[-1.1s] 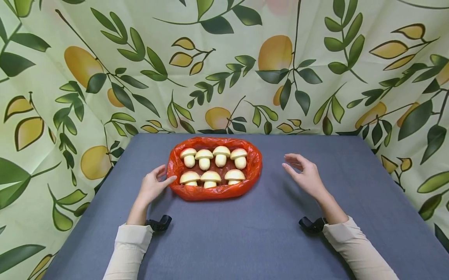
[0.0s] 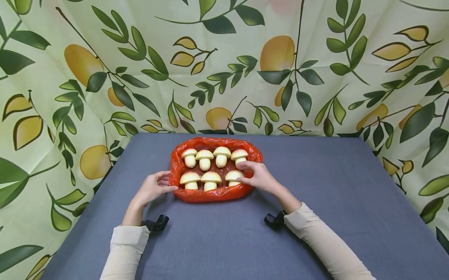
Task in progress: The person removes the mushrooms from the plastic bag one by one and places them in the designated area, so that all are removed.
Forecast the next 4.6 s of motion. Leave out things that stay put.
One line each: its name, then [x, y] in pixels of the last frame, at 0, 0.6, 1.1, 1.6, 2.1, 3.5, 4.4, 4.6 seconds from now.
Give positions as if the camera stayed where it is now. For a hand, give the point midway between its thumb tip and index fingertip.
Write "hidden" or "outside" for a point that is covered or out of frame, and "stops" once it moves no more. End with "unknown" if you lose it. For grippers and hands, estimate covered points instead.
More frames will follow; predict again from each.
cream toy mushroom: [234, 177] [233, 179] [234, 176] [236, 172] [240, 167] [263, 158] [273, 157] [274, 158]
right hand: [239, 174] [236, 178] [238, 175] [239, 169] [244, 163] [268, 154] [278, 152] [279, 153]

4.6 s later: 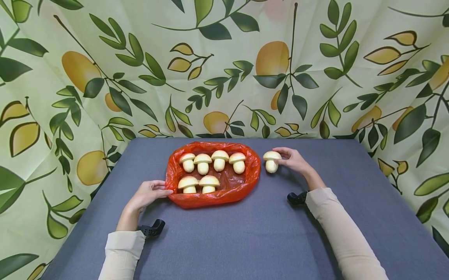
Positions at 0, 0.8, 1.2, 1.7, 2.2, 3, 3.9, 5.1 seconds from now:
right hand: [277, 155] [276, 156] [278, 156] [282, 154] [284, 151] [268, 162] [244, 172] [214, 179]

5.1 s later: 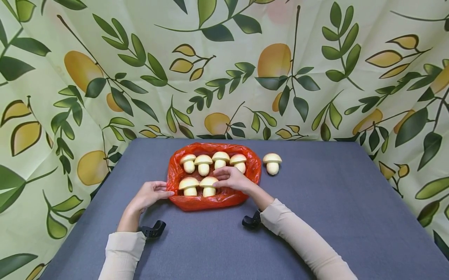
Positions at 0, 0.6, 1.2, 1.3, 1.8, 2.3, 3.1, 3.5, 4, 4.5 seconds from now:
cream toy mushroom: [209, 185] [209, 186] [211, 183] [212, 183] [216, 179] [225, 178] [243, 175] [253, 173] [264, 169] [275, 169]
right hand: [215, 181] [211, 184] [213, 181] [214, 180] [219, 176] [227, 173] [246, 171] [257, 169] [268, 165] [278, 165]

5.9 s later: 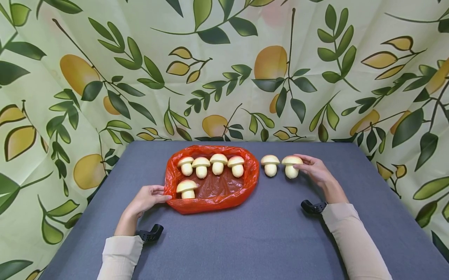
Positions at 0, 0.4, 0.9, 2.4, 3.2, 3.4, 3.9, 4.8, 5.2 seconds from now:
right hand: [295, 161] [296, 161] [295, 160] [313, 157] [297, 160] [291, 162] [275, 172] [244, 182] [230, 183]

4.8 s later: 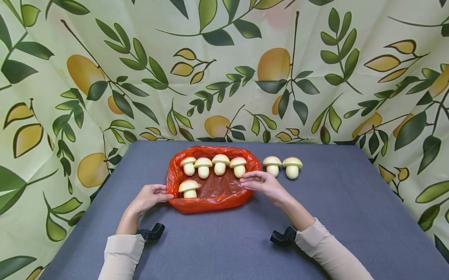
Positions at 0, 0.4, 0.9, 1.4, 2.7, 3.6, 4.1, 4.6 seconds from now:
cream toy mushroom: [189, 187] [189, 187] [189, 187] [189, 187] [189, 189] [191, 188] [197, 186] [203, 185]
right hand: [246, 182] [232, 184] [215, 183] [205, 184] [189, 188] [192, 187] [198, 184] [205, 182]

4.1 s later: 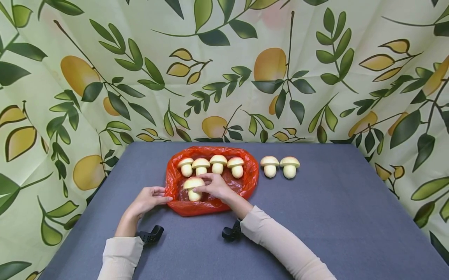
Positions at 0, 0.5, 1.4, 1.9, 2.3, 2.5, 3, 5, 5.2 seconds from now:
cream toy mushroom: [194, 187] [200, 186] [218, 186] [232, 184] [244, 182] [249, 182] [261, 182] [311, 172] [311, 170]
right hand: [196, 185] [203, 183] [222, 182] [235, 181] [248, 179] [253, 179] [266, 178] [321, 170] [321, 169]

